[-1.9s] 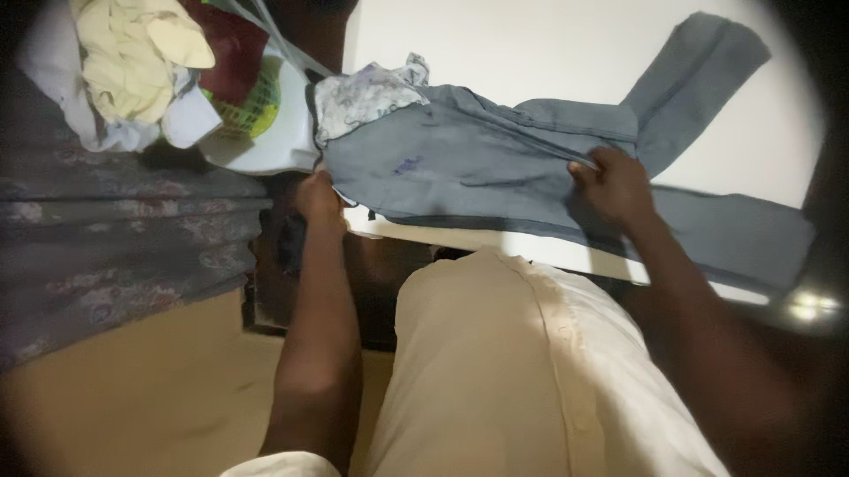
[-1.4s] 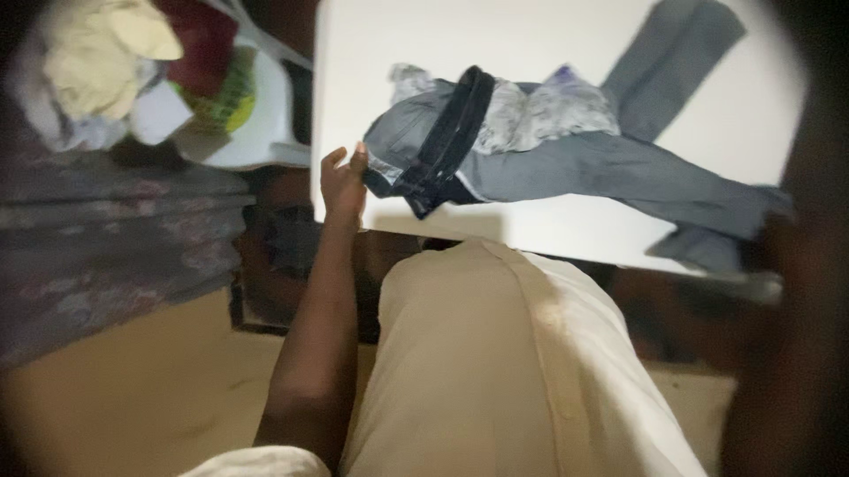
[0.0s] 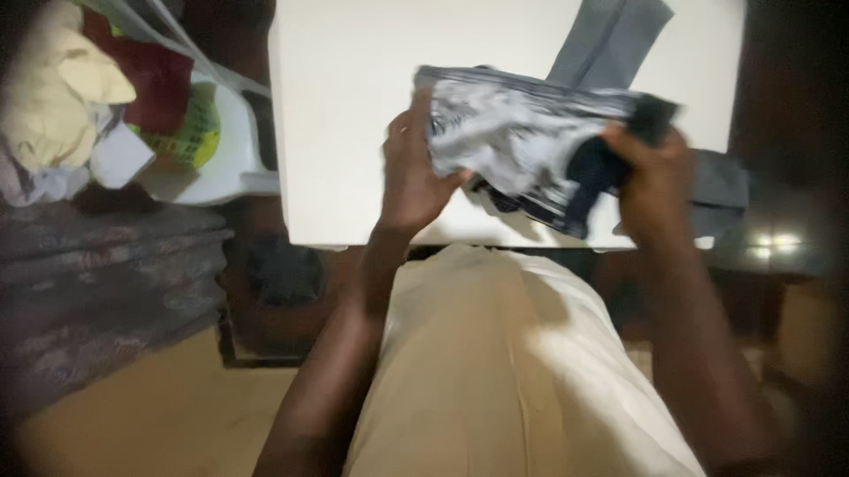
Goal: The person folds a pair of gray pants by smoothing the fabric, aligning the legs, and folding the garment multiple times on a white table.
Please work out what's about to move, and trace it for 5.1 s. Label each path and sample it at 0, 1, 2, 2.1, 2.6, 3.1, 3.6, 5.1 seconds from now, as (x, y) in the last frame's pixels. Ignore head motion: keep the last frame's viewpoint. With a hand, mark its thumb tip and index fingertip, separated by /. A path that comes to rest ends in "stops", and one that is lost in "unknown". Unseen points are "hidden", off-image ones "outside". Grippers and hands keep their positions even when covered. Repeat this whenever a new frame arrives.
gray pants: (557, 146) (591, 193) (501, 156) (494, 158) (492, 162) (480, 150) (481, 155) (512, 154)
left hand: (471, 171)/(440, 106) (436, 183)/(446, 169) (437, 191)/(399, 131) (436, 194)/(393, 130) (426, 188)/(377, 132) (439, 197)/(422, 112) (437, 205)/(420, 114) (443, 207)/(427, 114)
right hand: (614, 131)/(620, 131) outside (505, 201)/(541, 123) (507, 204)/(546, 124) (514, 210)/(556, 123) (489, 188)/(508, 120) (497, 160)/(502, 147) (551, 145)/(604, 105)

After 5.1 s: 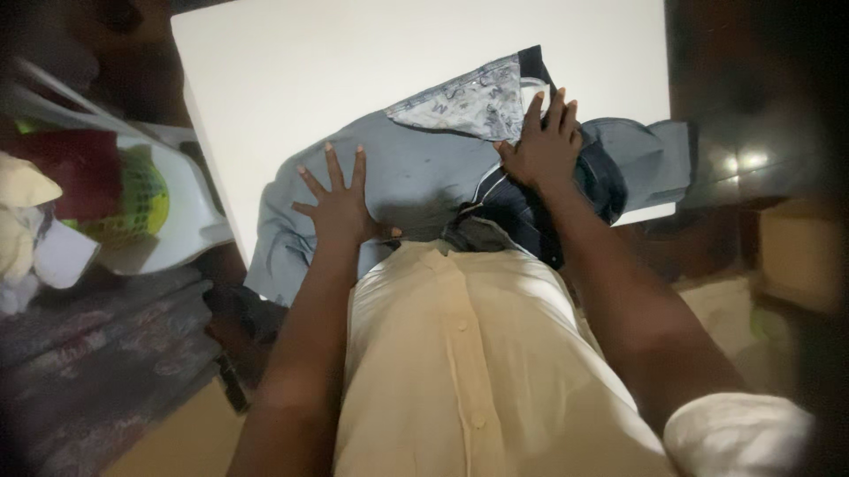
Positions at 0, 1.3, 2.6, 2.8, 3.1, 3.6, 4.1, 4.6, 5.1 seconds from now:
gray pants: (458, 166) (423, 169) (398, 173) (417, 155) (473, 117) (489, 116) (492, 118) (496, 141) (508, 139)
left hand: (399, 237)/(359, 147) (395, 233)/(352, 150) (214, 256)/(207, 256) (153, 232)/(148, 251) (332, 254)/(326, 233) (321, 220)/(286, 186) (261, 256)/(224, 262) (302, 239)/(278, 219) (338, 271)/(345, 271)
right hand: (497, 144)/(541, 91) (449, 211)/(439, 139) (506, 134)/(534, 117) (586, 83)/(618, 61) (654, 87)/(691, 74) (483, 170)/(494, 176) (489, 159)/(492, 164) (485, 183)/(482, 173) (472, 199)/(470, 193)

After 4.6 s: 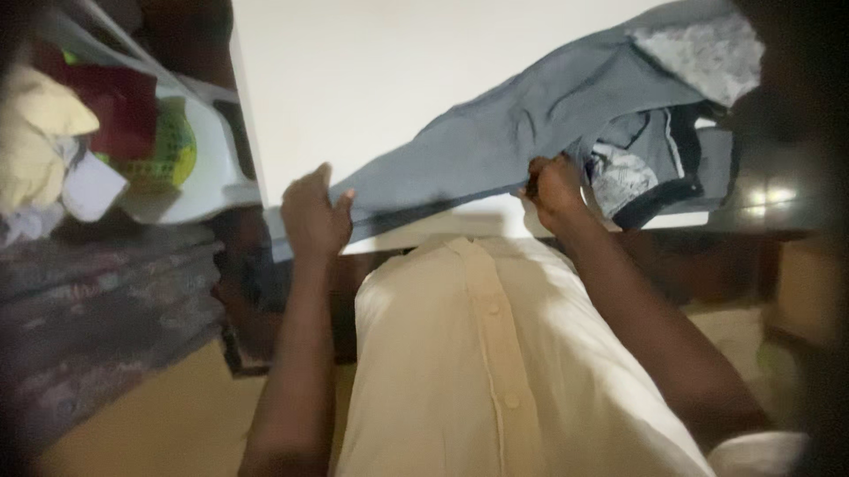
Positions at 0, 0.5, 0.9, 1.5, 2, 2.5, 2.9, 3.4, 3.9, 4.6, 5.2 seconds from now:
gray pants: (550, 119) (560, 120) (548, 118) (537, 113) (531, 100) (527, 99) (489, 125) (468, 118) (489, 81) (513, 108) (511, 115)
left hand: (346, 195)/(324, 173) (373, 234)/(377, 237) (319, 196)/(321, 194) (337, 219)/(329, 227) (354, 256)/(341, 257) (270, 260)/(274, 267) (252, 216)/(236, 228) (152, 220)/(158, 228) (238, 139)/(200, 133) (397, 174)/(344, 119) (438, 179)/(403, 102)
right hand: (530, 163)/(528, 153) (516, 176)/(513, 172) (518, 165)/(519, 159) (494, 174)/(516, 195) (459, 142)/(438, 116) (462, 150)/(454, 103) (497, 115)/(500, 87) (554, 77)/(566, 79) outside (506, 165)/(541, 74) (498, 170)/(514, 73)

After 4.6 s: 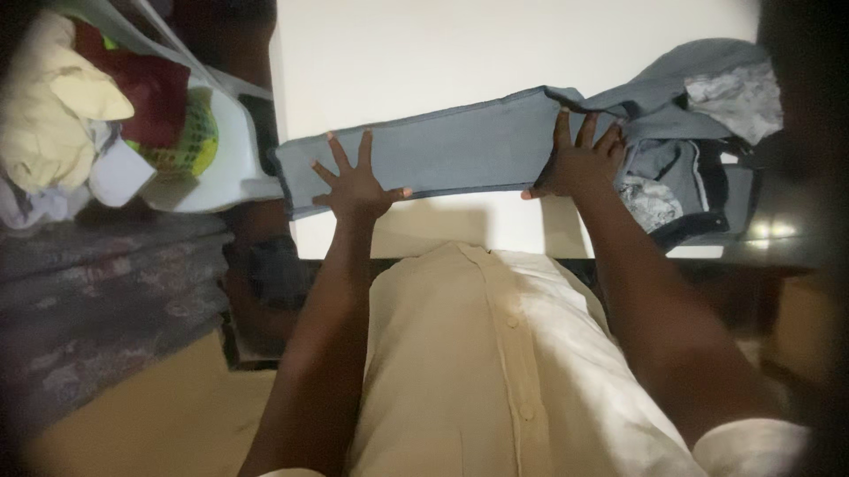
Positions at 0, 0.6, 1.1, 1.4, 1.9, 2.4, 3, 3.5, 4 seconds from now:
gray pants: (537, 139) (536, 146) (541, 144) (548, 138) (560, 135) (536, 131) (537, 135) (557, 140) (554, 126)
left hand: (415, 195)/(367, 136) (457, 203)/(428, 125) (457, 210)/(430, 125) (454, 206)/(422, 123) (348, 213)/(320, 184) (373, 186)/(364, 162) (393, 206)/(332, 139) (387, 202)/(327, 134) (333, 162)/(331, 171)
right hand: (525, 194)/(568, 107) (517, 198)/(541, 104) (520, 205)/(540, 108) (526, 188)/(545, 123) (571, 179)/(610, 94) (481, 183)/(488, 148) (486, 196)/(490, 150) (517, 217)/(513, 198) (674, 144)/(664, 153)

